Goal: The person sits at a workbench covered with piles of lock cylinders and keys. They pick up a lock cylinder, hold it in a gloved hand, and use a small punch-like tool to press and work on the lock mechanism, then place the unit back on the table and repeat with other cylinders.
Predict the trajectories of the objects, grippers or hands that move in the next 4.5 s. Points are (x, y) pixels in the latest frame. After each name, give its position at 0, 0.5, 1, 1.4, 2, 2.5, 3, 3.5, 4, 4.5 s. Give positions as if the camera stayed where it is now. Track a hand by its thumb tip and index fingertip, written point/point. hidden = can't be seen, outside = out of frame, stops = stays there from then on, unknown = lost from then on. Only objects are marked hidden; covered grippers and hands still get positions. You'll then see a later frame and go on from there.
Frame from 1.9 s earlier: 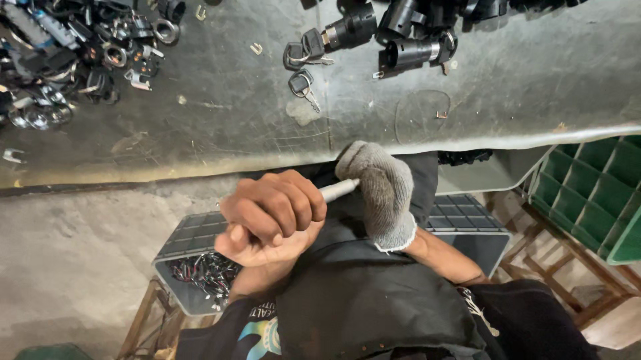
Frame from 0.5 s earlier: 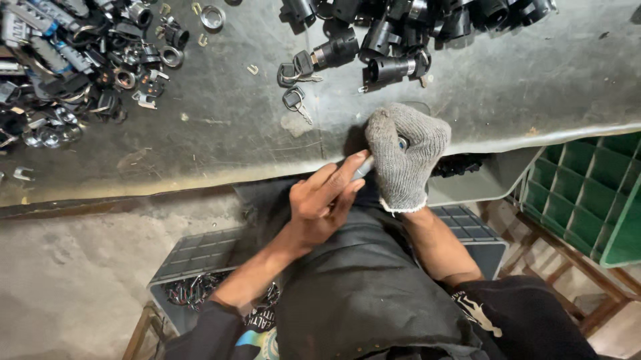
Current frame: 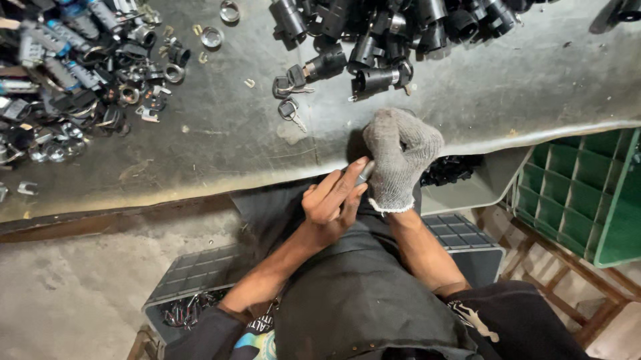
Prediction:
grey punch tool: (363, 175) (344, 174) (341, 180) (344, 177) (351, 169) (325, 173) (321, 175) (324, 171) (336, 170) (332, 159)
black lock cylinder with blue core: (404, 146) (385, 142) (378, 150) (386, 150) (394, 146) (369, 153) (359, 150) (368, 167) (374, 168) (371, 156)
left hand: (359, 182)/(358, 160) (344, 180)/(338, 158) (340, 192)/(338, 162) (346, 190)/(346, 161) (347, 176)/(347, 153) (324, 185)/(326, 155) (324, 187)/(325, 155) (320, 182)/(326, 156) (326, 183)/(332, 163) (321, 167)/(329, 152)
right hand: (375, 117)/(371, 129) (348, 121)/(361, 133) (346, 129)/(352, 136) (356, 132)/(354, 142) (363, 119)/(363, 135) (338, 134)/(343, 141) (339, 139)/(336, 137) (347, 185)/(348, 160) (332, 182)/(336, 152) (328, 164)/(330, 134)

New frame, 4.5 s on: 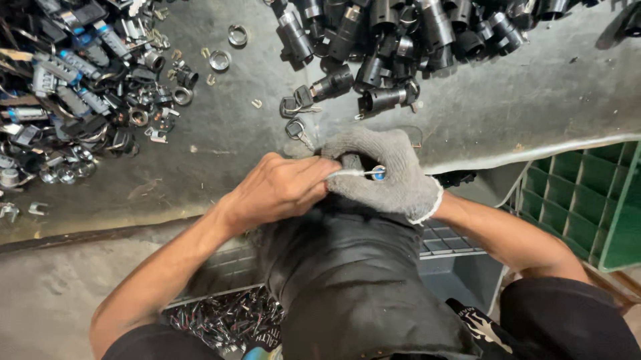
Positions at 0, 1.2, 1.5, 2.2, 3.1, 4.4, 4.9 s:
grey punch tool: (339, 175) (321, 160) (320, 155) (308, 159) (296, 150) (273, 132) (292, 137)
black lock cylinder with blue core: (379, 173) (371, 145) (368, 138) (355, 148) (331, 150) (363, 143) (363, 150)
left hand: (328, 183)/(336, 168) (332, 165)/(325, 153) (330, 162)/(323, 151) (311, 167)/(305, 160) (302, 154)/(300, 144) (275, 130)/(274, 113) (290, 146)/(295, 113)
right hand: (335, 181)/(337, 151) (351, 141)/(355, 139) (351, 131)/(352, 132) (337, 151)/(342, 144) (309, 157)/(311, 153) (352, 152)/(362, 121) (352, 157)/(360, 134)

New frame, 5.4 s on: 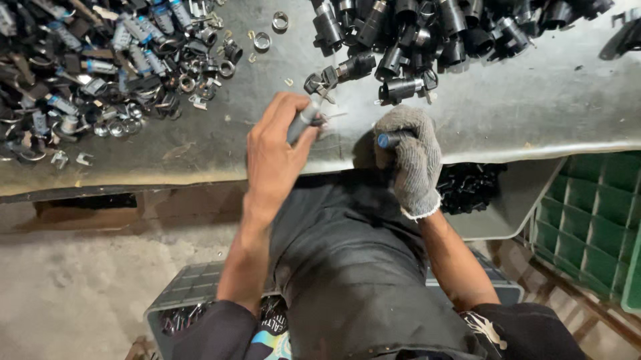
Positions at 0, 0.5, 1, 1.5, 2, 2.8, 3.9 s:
grey punch tool: (304, 117) (342, 151) (348, 141) (254, 140) (265, 162) (319, 232) (321, 242)
black lock cylinder with blue core: (395, 140) (394, 137) (379, 141) (405, 155) (406, 183) (377, 203) (403, 246)
black-headed keys on a ring: (320, 119) (360, 149) (359, 146) hidden hidden hidden hidden
left hand: (320, 127)/(313, 109) (355, 157)/(345, 147) (352, 157)/(341, 149) (307, 147)/(292, 115) (246, 159)/(255, 133) (344, 222)/(343, 206) (345, 230)/(345, 215)
right hand: (399, 136)/(387, 127) (403, 133)/(390, 121) (380, 142)/(374, 129) (374, 168)/(395, 139) (382, 207)/(376, 170) (376, 220)/(354, 183) (387, 253)/(382, 236)

